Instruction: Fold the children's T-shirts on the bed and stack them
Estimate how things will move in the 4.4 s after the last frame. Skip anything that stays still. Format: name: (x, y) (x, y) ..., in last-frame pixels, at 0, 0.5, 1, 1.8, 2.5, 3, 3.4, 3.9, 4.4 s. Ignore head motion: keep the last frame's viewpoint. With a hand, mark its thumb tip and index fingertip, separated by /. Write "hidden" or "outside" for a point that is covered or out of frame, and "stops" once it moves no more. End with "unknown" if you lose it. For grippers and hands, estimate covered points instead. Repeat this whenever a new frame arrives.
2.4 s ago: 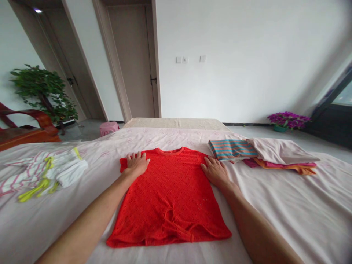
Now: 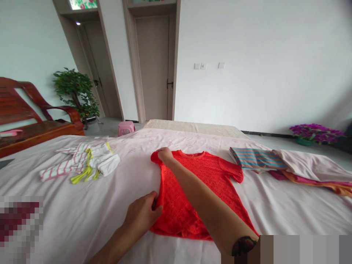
red T-shirt: (195, 192) (208, 196) (204, 197) (207, 200) (205, 201) (204, 202) (204, 201) (204, 201) (207, 199)
left hand: (160, 206)/(157, 206) (195, 210)/(196, 207) (179, 157)/(180, 164) (189, 154)/(186, 157) (182, 152)/(179, 149) (186, 155)/(186, 153) (179, 156)/(181, 155) (182, 156)/(184, 155) (188, 158)/(189, 155)

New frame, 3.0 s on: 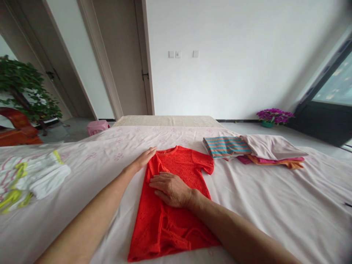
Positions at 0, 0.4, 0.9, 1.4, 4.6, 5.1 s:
red T-shirt: (172, 202) (173, 201) (173, 201) (173, 200) (165, 200) (166, 200)
left hand: (155, 152)/(157, 150) (148, 155)/(151, 153) (151, 154)/(155, 152) (155, 156)/(158, 151) (168, 158)/(171, 153) (163, 169)/(171, 159)
right hand: (155, 193)/(147, 187) (149, 189)/(152, 184) (153, 182)/(154, 184) (165, 167)/(161, 168) (173, 216)/(165, 204) (183, 153)/(186, 149)

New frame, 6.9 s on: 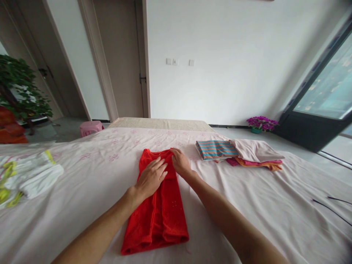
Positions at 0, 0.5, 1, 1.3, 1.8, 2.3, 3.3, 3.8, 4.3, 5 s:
red T-shirt: (157, 198) (156, 199) (157, 197) (157, 197) (157, 199) (156, 196) (156, 171) (158, 171) (153, 193) (155, 180)
left hand: (165, 172)/(167, 165) (163, 184)/(164, 170) (141, 175)/(148, 170) (134, 185)/(144, 179) (120, 226)/(135, 220) (134, 212)/(139, 210) (155, 181)/(155, 166) (136, 189)/(148, 180) (126, 202)/(135, 197) (141, 168)/(140, 161)
right hand: (175, 156)/(170, 150) (172, 157)/(169, 151) (173, 160)/(173, 152) (168, 185)/(163, 173) (187, 221)/(176, 219) (180, 210)/(175, 209) (163, 178)/(160, 165) (177, 192)/(166, 181) (182, 202)/(171, 197) (171, 165)/(169, 158)

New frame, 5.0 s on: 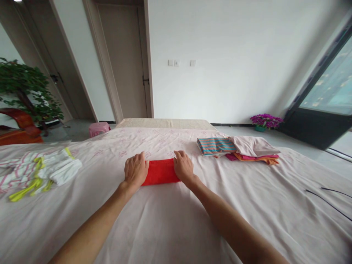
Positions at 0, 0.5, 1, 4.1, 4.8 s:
red T-shirt: (160, 172) (157, 174) (217, 145) stops
left hand: (148, 161)/(147, 156) (154, 171)/(155, 164) (120, 172)/(122, 165) (132, 176)/(138, 174) (132, 176)/(137, 173)
right hand: (173, 158)/(172, 153) (161, 173)/(161, 163) (186, 160)/(183, 156) unknown

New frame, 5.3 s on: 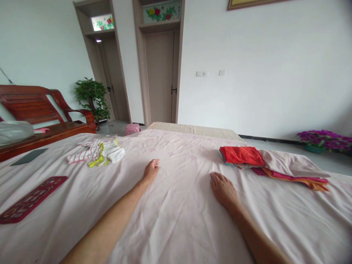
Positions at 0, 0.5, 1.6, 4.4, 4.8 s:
white Daisy Duck T-shirt with yellow trim: (109, 153) (111, 150) (175, 158) (185, 179) (184, 180)
left hand: (157, 167)/(159, 161) (121, 157)/(118, 156) (160, 159)/(163, 152) (163, 146)/(160, 147) (164, 145)/(162, 143)
right hand: (213, 181)/(211, 174) (213, 180)/(211, 174) (213, 180)/(210, 174) (206, 144)/(207, 146) (205, 149)/(204, 147)

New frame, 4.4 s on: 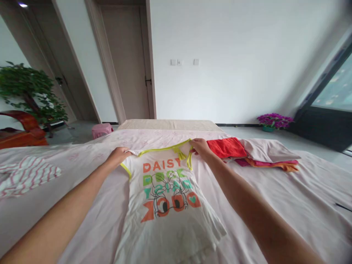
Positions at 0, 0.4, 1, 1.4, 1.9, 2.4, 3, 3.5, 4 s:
white Daisy Duck T-shirt with yellow trim: (167, 198) (167, 194) (168, 195) (167, 195) (165, 200) (165, 200) (166, 204) stops
left hand: (135, 152)/(131, 154) (137, 149)/(135, 147) (149, 155)/(150, 152) (151, 157)/(150, 152) (161, 176)/(158, 165) (147, 206)/(151, 196) outside outside outside
right hand: (189, 142)/(190, 144) (188, 147)/(187, 144) (176, 155)/(174, 153) (182, 155)/(183, 150) (166, 186)/(168, 171) (200, 197)/(195, 184) (205, 246)/(199, 247) (201, 253)/(197, 247) (201, 252)/(202, 255)

